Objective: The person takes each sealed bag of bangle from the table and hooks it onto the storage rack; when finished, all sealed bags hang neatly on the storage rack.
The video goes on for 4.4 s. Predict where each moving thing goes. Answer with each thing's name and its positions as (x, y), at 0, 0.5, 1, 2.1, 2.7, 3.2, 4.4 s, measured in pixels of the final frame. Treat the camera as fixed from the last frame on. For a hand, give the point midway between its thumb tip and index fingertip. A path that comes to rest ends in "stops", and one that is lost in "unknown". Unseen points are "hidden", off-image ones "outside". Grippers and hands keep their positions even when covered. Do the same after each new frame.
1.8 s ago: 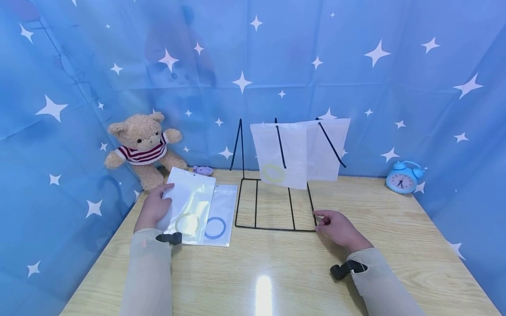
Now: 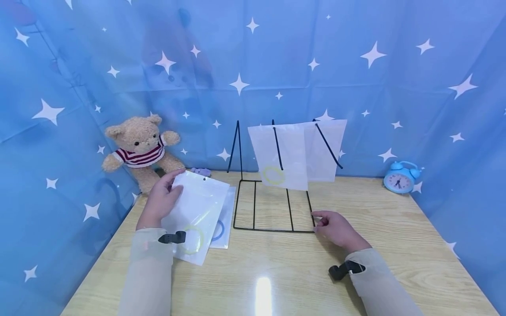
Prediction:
white sealed bag with yellow bangle: (196, 217) (202, 218) (212, 218) (255, 214) (274, 205) (279, 204) (273, 196)
left hand: (188, 177) (196, 178) (207, 181) (241, 189) (256, 182) (261, 177) (262, 171)

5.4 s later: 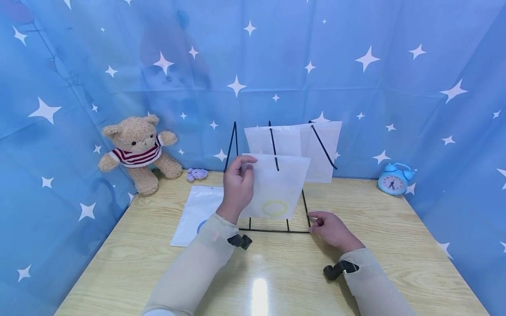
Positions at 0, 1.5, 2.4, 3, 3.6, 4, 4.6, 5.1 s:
white sealed bag with yellow bangle: (272, 187) (274, 172) (272, 160) (271, 157) stops
left hand: (260, 164) (260, 150) (260, 138) (258, 138) (246, 176) (224, 189) (199, 208) (190, 218)

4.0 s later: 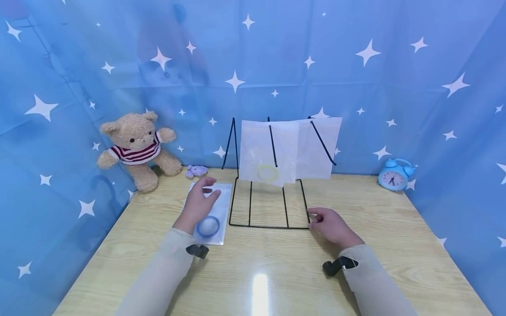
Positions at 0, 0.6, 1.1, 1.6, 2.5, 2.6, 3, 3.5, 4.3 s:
white sealed bag with blue bangle: (208, 216) (208, 216) (208, 216) (208, 216) (196, 214) (197, 215) (196, 214) (202, 217) (198, 215)
left hand: (223, 185) (198, 205) (190, 215) stops

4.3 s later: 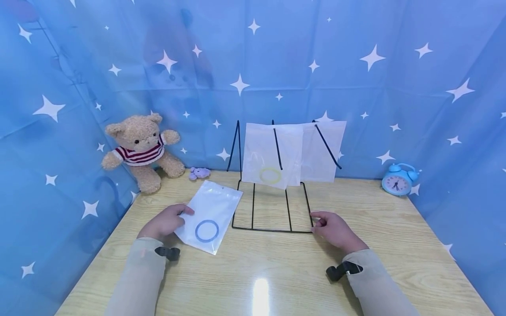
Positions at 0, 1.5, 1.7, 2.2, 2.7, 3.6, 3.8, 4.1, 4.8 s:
white sealed bag with blue bangle: (209, 216) (207, 190) (204, 188) (205, 189) (209, 196) (214, 194) (215, 194) (216, 194) (219, 191)
left hand: (193, 218) (187, 198) (185, 197) (187, 197) (190, 200) (192, 197) (194, 198) (194, 198) (198, 196)

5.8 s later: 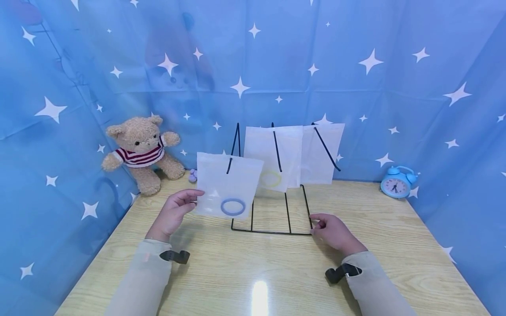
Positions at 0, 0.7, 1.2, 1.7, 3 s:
white sealed bag with blue bangle: (228, 186) (228, 186) (229, 189) (229, 174) (229, 163)
left hand: (205, 199) (215, 211) (213, 207) (215, 199) (210, 192)

